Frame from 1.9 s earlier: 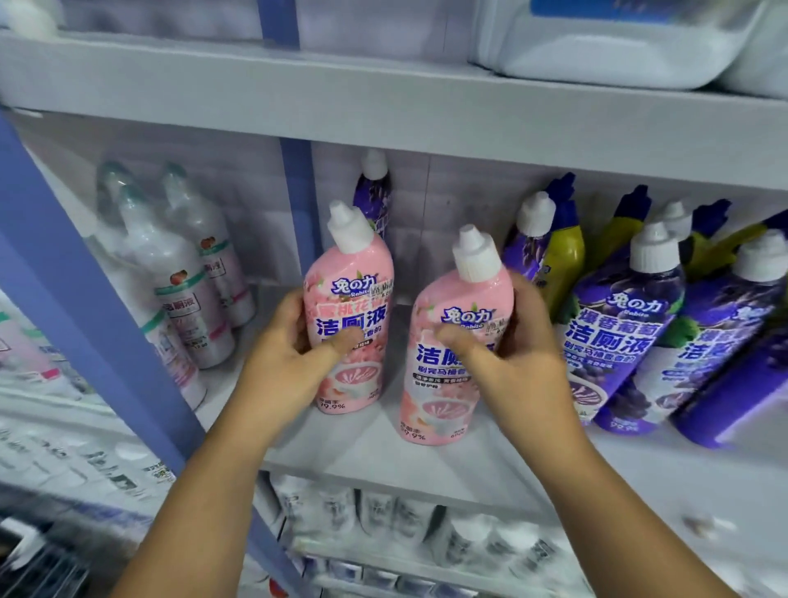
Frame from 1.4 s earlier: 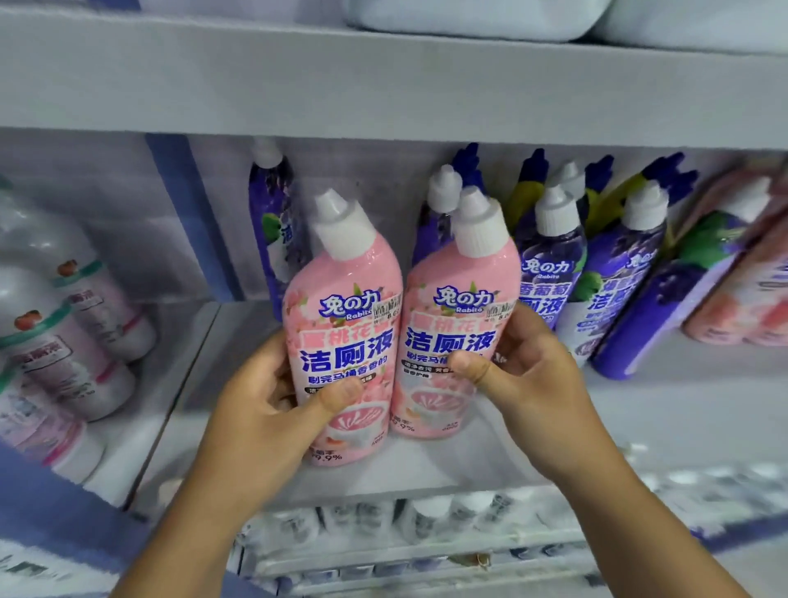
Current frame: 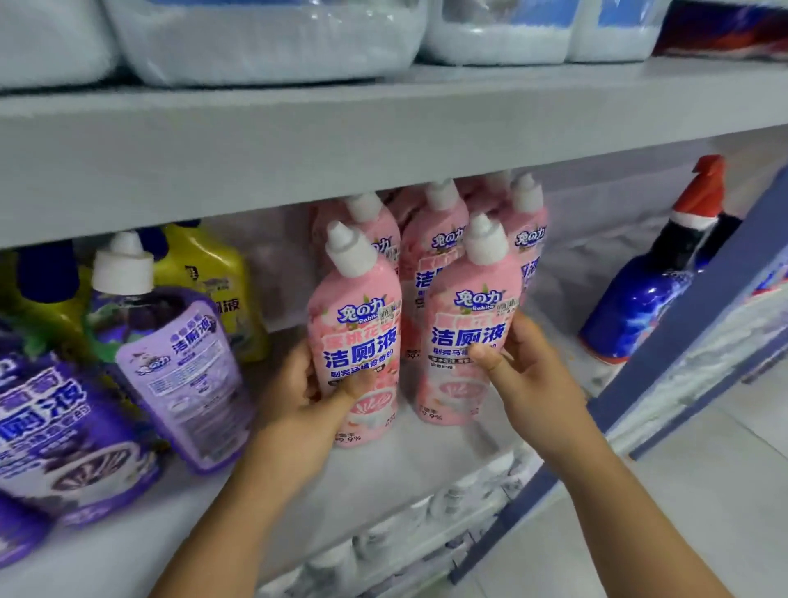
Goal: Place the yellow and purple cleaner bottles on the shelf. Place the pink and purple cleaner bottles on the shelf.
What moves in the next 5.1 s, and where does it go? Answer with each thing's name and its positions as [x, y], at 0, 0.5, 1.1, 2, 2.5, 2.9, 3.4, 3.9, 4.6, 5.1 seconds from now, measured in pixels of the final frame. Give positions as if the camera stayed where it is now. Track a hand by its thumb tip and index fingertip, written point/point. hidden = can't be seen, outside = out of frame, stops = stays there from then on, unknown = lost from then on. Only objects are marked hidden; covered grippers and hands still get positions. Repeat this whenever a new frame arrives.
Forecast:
pink cleaner bottle: [355, 339] [372, 329] [387, 315] stops
pink cleaner bottle: [467, 327] [457, 311] [449, 295] [450, 310] stops
purple cleaner bottle: [15, 530] [15, 530] [15, 530] [15, 530] [15, 530] [15, 530] [15, 530] [15, 530] outside outside
purple cleaner bottle: [172, 364] [172, 364] [172, 364] [172, 364] [172, 364] [172, 364] [172, 364] [172, 364] [155, 391] [218, 363]
left hand: [372, 377]/[358, 342] [374, 383]/[340, 349] [390, 366]/[365, 340] [444, 353]/[345, 336] [417, 347]/[346, 324] [405, 350]/[364, 332] [333, 408]/[262, 393] outside outside outside
right hand: [475, 342]/[471, 309] [447, 368]/[487, 316] [453, 350]/[478, 311] [481, 336]/[515, 280] [488, 328]/[511, 283] [487, 326]/[505, 286] [464, 371]/[483, 315] [243, 458]/[269, 389] [142, 435]/[166, 367] [207, 397]/[235, 329]

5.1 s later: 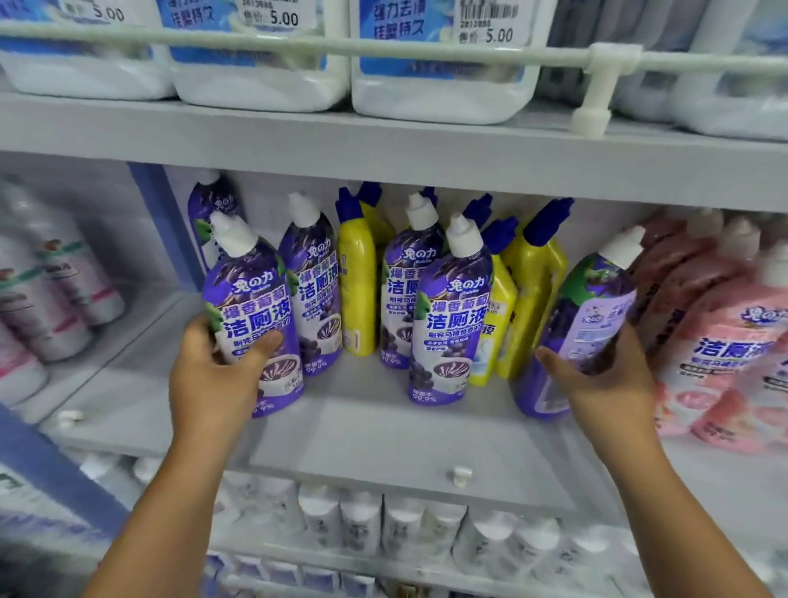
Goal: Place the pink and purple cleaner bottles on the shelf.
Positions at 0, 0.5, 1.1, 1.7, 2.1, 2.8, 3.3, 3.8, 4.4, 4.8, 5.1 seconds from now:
purple cleaner bottle: [254, 321] [223, 291] stops
purple cleaner bottle: [448, 317] [450, 320] [544, 367] [641, 363] stops
purple cleaner bottle: [579, 330] [586, 301] stops
purple cleaner bottle: [408, 284] [408, 284] [344, 336] [263, 328] stops
yellow cleaner bottle: [357, 274] [357, 274] [357, 274] [357, 274] [352, 245] [396, 301] [385, 345] [133, 431] [40, 304] [101, 280] [95, 274]
yellow cleaner bottle: [495, 308] [495, 308] [495, 308] [495, 308] [472, 306] [466, 329] [475, 356] [306, 400] [120, 325] [166, 300] [170, 289]
left hand: [278, 332]/[244, 318] [417, 269]/[401, 230] [349, 338]/[331, 294] [271, 340]/[220, 306] [425, 241]/[358, 209] [419, 276]/[373, 216] [403, 373]/[372, 341] [162, 452]/[138, 424] [69, 328]/[44, 309] [117, 304]/[98, 293] [50, 336]/[7, 302]
right hand: [537, 354]/[576, 312] [432, 330]/[476, 293] [496, 386]/[524, 350] [617, 372]/[683, 367] [475, 282]/[502, 248] [456, 305]/[478, 269] [463, 371]/[485, 336] [307, 435]/[319, 373] [107, 333]/[132, 310] [151, 307]/[190, 292] [63, 378]/[129, 326]

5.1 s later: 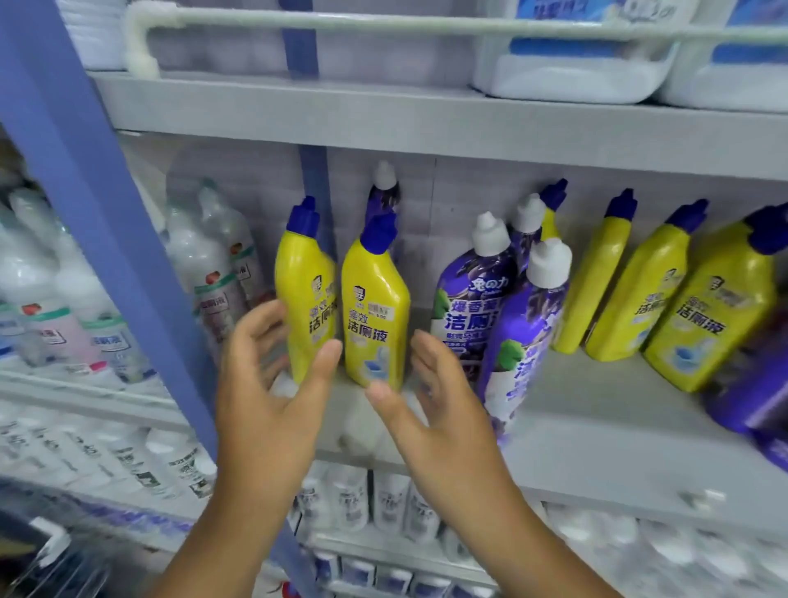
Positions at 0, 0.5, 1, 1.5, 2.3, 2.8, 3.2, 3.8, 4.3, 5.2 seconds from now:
yellow cleaner bottle: [595, 274] [595, 274] [602, 274] [612, 309] [314, 374] [312, 315] [313, 327] stops
yellow cleaner bottle: [643, 286] [643, 286] [647, 291] [658, 318] [452, 386] [389, 345] stops
yellow cleaner bottle: [714, 308] [714, 308] [714, 308] [714, 308] [714, 308] [714, 308] [714, 308] [728, 310] [687, 303] [596, 343]
yellow cleaner bottle: [720, 253] [720, 253] [720, 253] [720, 253] [720, 253] [720, 253] [720, 253] [720, 253] [720, 253] [684, 288]
left hand: [335, 342]/[287, 307] [755, 382]/[684, 318] [622, 269]/[614, 263] [637, 318]/[607, 305] [327, 383]/[314, 369] [327, 328]/[304, 316] [320, 365]/[287, 318] [685, 398]/[651, 355] [658, 378]/[631, 351] [631, 350]/[591, 312]
right hand: [366, 386]/[399, 333] [751, 325]/[761, 302] [656, 235]/[670, 223] [653, 310]/[670, 292] [445, 414]/[458, 368] [379, 352]/[395, 329] [400, 431]/[440, 363] [715, 249]/outside [701, 255]/[737, 246] [678, 237]/[756, 233]

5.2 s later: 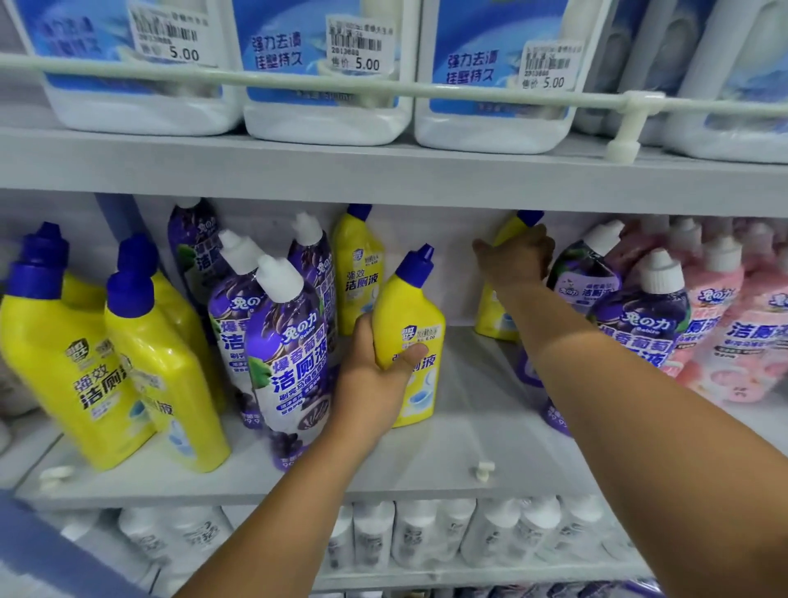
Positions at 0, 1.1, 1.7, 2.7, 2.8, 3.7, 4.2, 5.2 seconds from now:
purple cleaner bottle: [634, 327] [634, 327] [634, 327] [634, 327] [634, 327] [612, 355] [512, 322] [494, 281]
purple cleaner bottle: [288, 364] [288, 364] [288, 364] [288, 364] [288, 364] [425, 362] [432, 339] [446, 279]
yellow cleaner bottle: [409, 343] [322, 434] [13, 384] [6, 342] [277, 318] stops
yellow cleaner bottle: [505, 281] [444, 351] [215, 404] [202, 333] [203, 340] stops
left hand: [419, 347]/[389, 315] [353, 476]/[315, 420] [110, 399]/[65, 390] [100, 384]/[63, 350] [127, 390]/[103, 357] [439, 391]/[421, 359] [433, 365]/[421, 339] [443, 287]/[435, 274]
right hand: [475, 239]/[535, 231] [434, 378]/[446, 355] [154, 446]/[182, 407] [147, 407]/[207, 354] [161, 434]/[214, 378] [593, 390]/[610, 362] [503, 356]/[514, 331] [493, 297]/[499, 275]

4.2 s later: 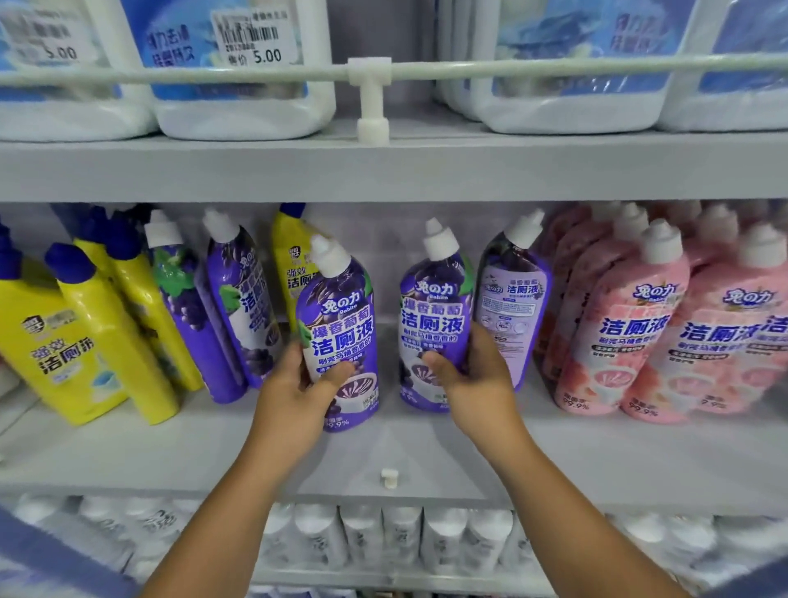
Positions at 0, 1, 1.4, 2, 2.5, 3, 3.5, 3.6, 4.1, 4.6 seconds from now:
purple cleaner bottle: [244, 298] [244, 298] [244, 298] [244, 298] [244, 296] [264, 290] [353, 304] [366, 301] [386, 291] [387, 280]
purple cleaner bottle: [436, 321] [440, 275] [443, 268] [429, 270] stops
purple cleaner bottle: [510, 302] [510, 302] [510, 302] [522, 278] [521, 275] [461, 305] [463, 303] [463, 305] [450, 291] [447, 280]
purple cleaner bottle: [337, 339] [380, 275] [384, 268] [358, 261] stops
left hand: [346, 365]/[335, 338] [386, 283]/[381, 270] [388, 278]/[384, 268] [271, 343]/[243, 325] [275, 326]/[217, 294] [300, 312]/[262, 294] [357, 333]/[349, 312] [367, 333]/[359, 310] [380, 333]/[372, 313] [379, 332]/[369, 314]
right hand: [427, 357]/[440, 330] [442, 293]/[451, 270] [446, 292]/[454, 272] [496, 309]/[537, 288] [492, 320]/[525, 319] [434, 346]/[473, 310] [414, 336]/[474, 309] [419, 342]/[473, 307] [425, 336]/[464, 303] [431, 339]/[456, 308]

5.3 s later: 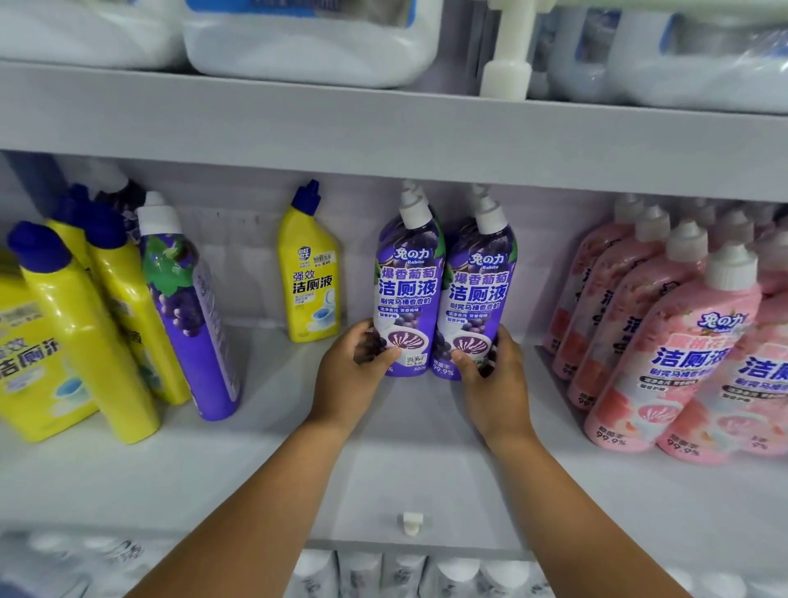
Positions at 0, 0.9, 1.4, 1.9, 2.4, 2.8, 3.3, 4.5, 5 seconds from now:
purple cleaner bottle: [121, 200] [121, 200] [118, 196] [141, 199] [264, 328] [441, 357] [508, 337] [492, 332] [487, 324]
purple cleaner bottle: [409, 290] [418, 260] stops
purple cleaner bottle: [191, 314] [137, 355] [5, 388] outside [50, 375] [286, 365] [402, 336] [413, 331] [417, 318]
purple cleaner bottle: [475, 293] [474, 260] stops
left hand: [398, 352]/[387, 328] [183, 385]/[152, 353] [95, 435]/[63, 387] [81, 432]/[60, 384] [139, 425]/[117, 381] [303, 412]/[298, 362] [395, 373]/[374, 339] [443, 387]/[384, 331] [423, 368]/[392, 323]
right hand: [455, 354]/[480, 327] [240, 299]/[242, 278] [137, 208]/[155, 207] [124, 183]/[134, 194] [262, 215]/[285, 221] [457, 260]/[482, 253] [503, 287]/[527, 271] [478, 386]/[489, 358] [469, 378]/[488, 352]

